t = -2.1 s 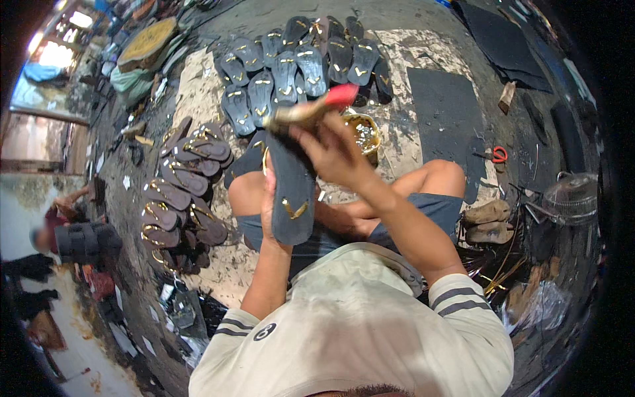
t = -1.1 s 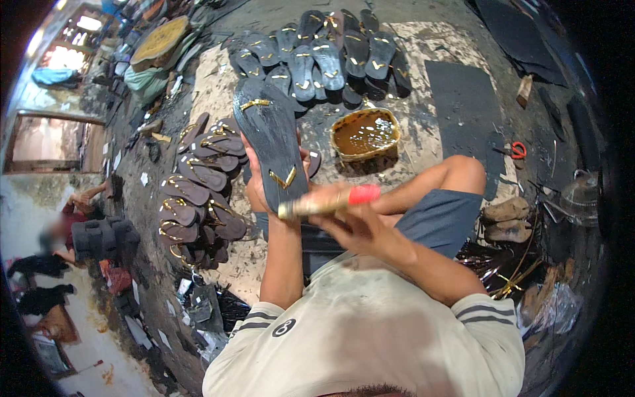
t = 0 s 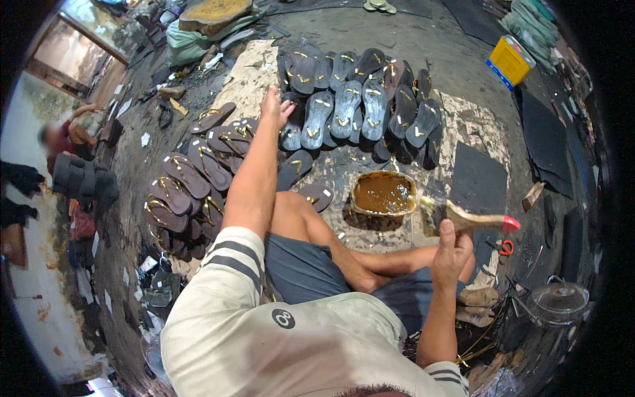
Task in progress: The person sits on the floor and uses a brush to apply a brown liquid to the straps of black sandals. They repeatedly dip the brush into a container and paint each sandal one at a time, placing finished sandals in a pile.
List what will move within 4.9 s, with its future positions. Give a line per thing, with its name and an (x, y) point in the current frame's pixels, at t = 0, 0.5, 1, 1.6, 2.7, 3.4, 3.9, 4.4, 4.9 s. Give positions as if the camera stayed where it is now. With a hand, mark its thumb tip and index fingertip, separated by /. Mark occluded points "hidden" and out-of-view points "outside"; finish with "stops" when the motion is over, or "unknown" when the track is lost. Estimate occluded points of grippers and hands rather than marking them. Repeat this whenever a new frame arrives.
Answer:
wooden brush with red tip: (466, 217) (458, 198) (395, 181) (476, 171) (363, 211) (349, 236) (489, 228) (419, 181) (431, 188)
dark sandal with gold straps: (293, 170) (281, 171) (274, 247) (286, 213) (322, 197) (344, 177) (291, 119) stops
dark sandal with gold straps: hidden hidden (297, 186) (297, 186) (297, 186) (297, 186) (297, 186) (273, 186) (261, 220)
left hand: (273, 89)/(281, 91) (272, 186)/(266, 165) (254, 261)/(255, 246) (258, 219)/(279, 199) (283, 201)/(322, 188) (325, 170)/(351, 169) (307, 87)/(306, 90) (261, 202)/(253, 185) (267, 236)/(249, 210)
right hand: (447, 221)/(447, 211) (441, 201)/(439, 196) (394, 192)/(398, 185) (455, 171)/(447, 167) (345, 228)/(349, 213) (351, 242)/(353, 225) (471, 226)/(470, 220) (408, 192)/(411, 191) (424, 197)/(429, 189)

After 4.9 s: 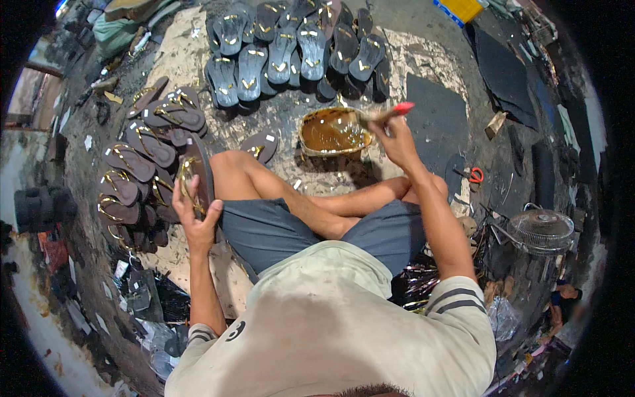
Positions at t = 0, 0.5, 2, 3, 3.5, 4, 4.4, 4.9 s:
wooden brush with red tip: (383, 116) (326, 86) (304, 171) (469, 167) (429, 128) (355, 110) (448, 103) (326, 147)
dark sandal with gold straps: (196, 181) (304, 181) (287, 128) (316, 4) stops
dark sandal with gold straps: (257, 149) (257, 149) (257, 149) (257, 149) (257, 149) (208, 188) (201, 171) (311, 169)
left hand: (216, 201)/(191, 178) (234, 145)/(276, 143) (246, 119)/(285, 112) (280, 41)/(278, 46) (231, 175)/(224, 155) (206, 219)/(187, 213) (204, 178)/(189, 153) (257, 150)/(295, 142)
right hand: (377, 127)/(380, 118) (308, 109)/(309, 97) (289, 178)/(289, 165) (452, 168)/(447, 159) (413, 130)/(407, 131) (347, 121)/(350, 112) (430, 100)/(425, 104) (304, 168)/(316, 146)

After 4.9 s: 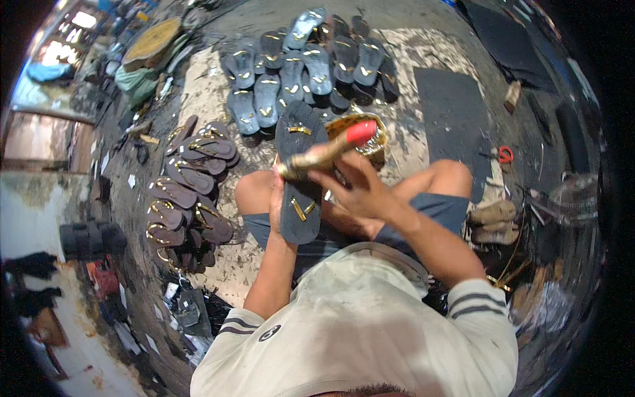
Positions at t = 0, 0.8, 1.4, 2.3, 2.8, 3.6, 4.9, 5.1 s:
wooden brush with red tip: (325, 152) (315, 211) (319, 197) (483, 150) (425, 126) (370, 112) (333, 107) (358, 99)
dark sandal with gold straps: (300, 171) (258, 148) (275, 128) (345, 27) stops
dark sandal with gold straps: hidden hidden hidden hidden hidden (227, 244) (304, 181) (292, 177)
left hand: (270, 168)/(302, 154) (228, 147)/(265, 121) (253, 134)/(279, 118) (310, 39)/(323, 47) (269, 237)/(255, 224) (210, 229)/(193, 206) (273, 182)/(295, 159) (261, 186)/(276, 159)
right hand: (311, 175)/(315, 153) (303, 227)/(295, 211) (306, 200)/(301, 184) (461, 152)/(461, 140) (405, 133)/(401, 134) (358, 127)/(362, 124) (314, 132)/(314, 121) (339, 113)/(335, 108)

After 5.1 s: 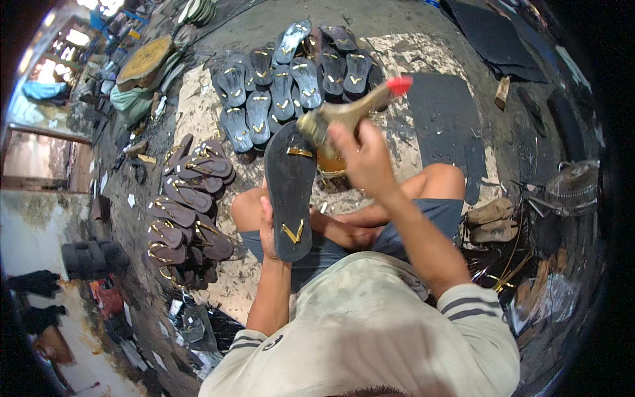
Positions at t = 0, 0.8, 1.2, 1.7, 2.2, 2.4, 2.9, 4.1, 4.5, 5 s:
wooden brush with red tip: (352, 112) (307, 192) (319, 174) (434, 116) (422, 109) (379, 113) (367, 117) (348, 124) (317, 190) (283, 163)
dark sandal with gold straps: (291, 191) (276, 153) (233, 149) (209, 104) stops
dark sandal with gold straps: hidden hidden hidden hidden (199, 176) (198, 168) (239, 222) (298, 189) (267, 161) (271, 157)
left hand: (261, 201)/(275, 173) (253, 163)/(265, 141) (209, 152)/(231, 138) (190, 124)/(203, 122) (196, 163)/(188, 170) (205, 170)/(204, 170) (233, 228)/(227, 215) (264, 197)/(274, 171) (238, 173)/(268, 152) (245, 162)/(264, 137)
right hand: (334, 128)/(331, 122) (297, 212)/(290, 195) (300, 205)/(293, 181) (421, 123)/(424, 128) (412, 117)/(415, 122) (367, 123)/(370, 118) (358, 130)/(359, 121) (338, 134)/(336, 126) (301, 216)/(296, 196) (279, 180)/(273, 167)

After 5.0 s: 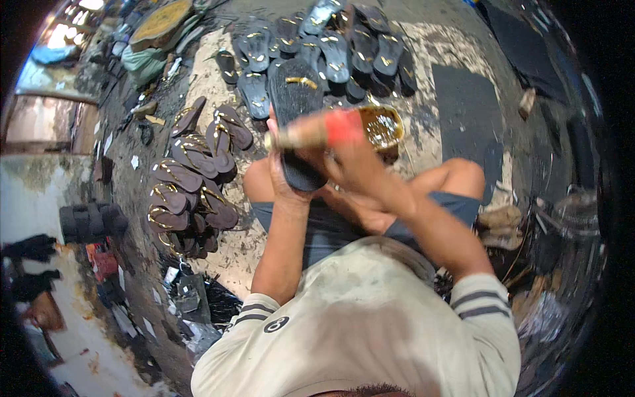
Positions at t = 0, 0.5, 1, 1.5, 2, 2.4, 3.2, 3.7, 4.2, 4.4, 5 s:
wooden brush with red tip: (313, 132) (471, 127) (464, 120) (470, 123) (455, 112) (429, 111) (398, 114) (373, 117) (463, 101) (476, 94) (399, 69)
dark sandal with gold straps: (298, 124) (230, 110) (234, 101) stops
dark sandal with gold straps: hidden (194, 153) (194, 153) (201, 152) (245, 188) stops
dark sandal with gold straps: (234, 126) (234, 126) (234, 126) (234, 126) (234, 126) (234, 126) (236, 129) (223, 159) (251, 167) (264, 156) (333, 168)
left hand: (268, 126)/(292, 102) (213, 112)/(226, 102) (232, 121)/(219, 118) (237, 161)/(235, 155) (224, 131)/(207, 130) (233, 132)/(217, 124) (238, 132)/(236, 136) (219, 170)/(212, 167) (267, 191)/(246, 171) (243, 162)/(258, 140) (298, 173)/(323, 153)
right hand: (305, 150)/(302, 135) (456, 130)/(454, 135) (452, 127)/(451, 127) (456, 127)/(455, 128) (435, 120)/(433, 121) (411, 117)/(411, 114) (385, 123)/(386, 120) (375, 129)/(378, 120) (453, 112)/(456, 110) (465, 90)/(460, 86) (385, 82)/(378, 76)

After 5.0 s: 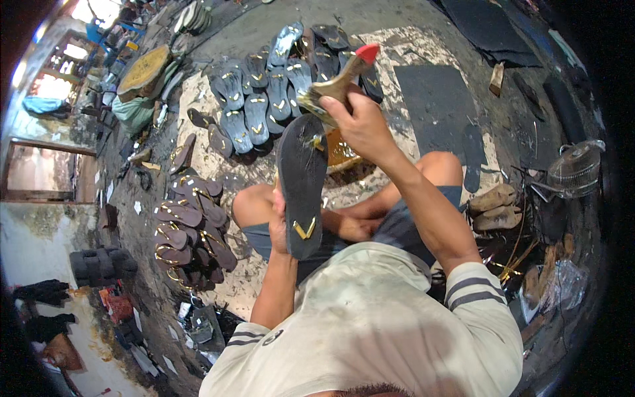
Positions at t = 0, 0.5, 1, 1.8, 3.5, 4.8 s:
wooden brush with red tip: (339, 84) (321, 117) (310, 195) (297, 188) (424, 120) (382, 83)
dark sandal with gold straps: (302, 186) (284, 178) (271, 150) (249, 155) (208, 108) (208, 108)
dark sandal with gold straps: (182, 154) (182, 154) (182, 154) (182, 154) (176, 171) (281, 159)
left hand: (273, 196)/(293, 175) (246, 185)/(283, 162) (247, 154)/(279, 135) (231, 158)/(246, 138) (168, 164)/(167, 163) (255, 161)/(267, 140)
right hand: (327, 100)/(325, 96) (308, 137)/(305, 118) (303, 215)/(295, 199) (290, 207)/(277, 194) (411, 134)/(418, 144) (372, 86)/(365, 81)

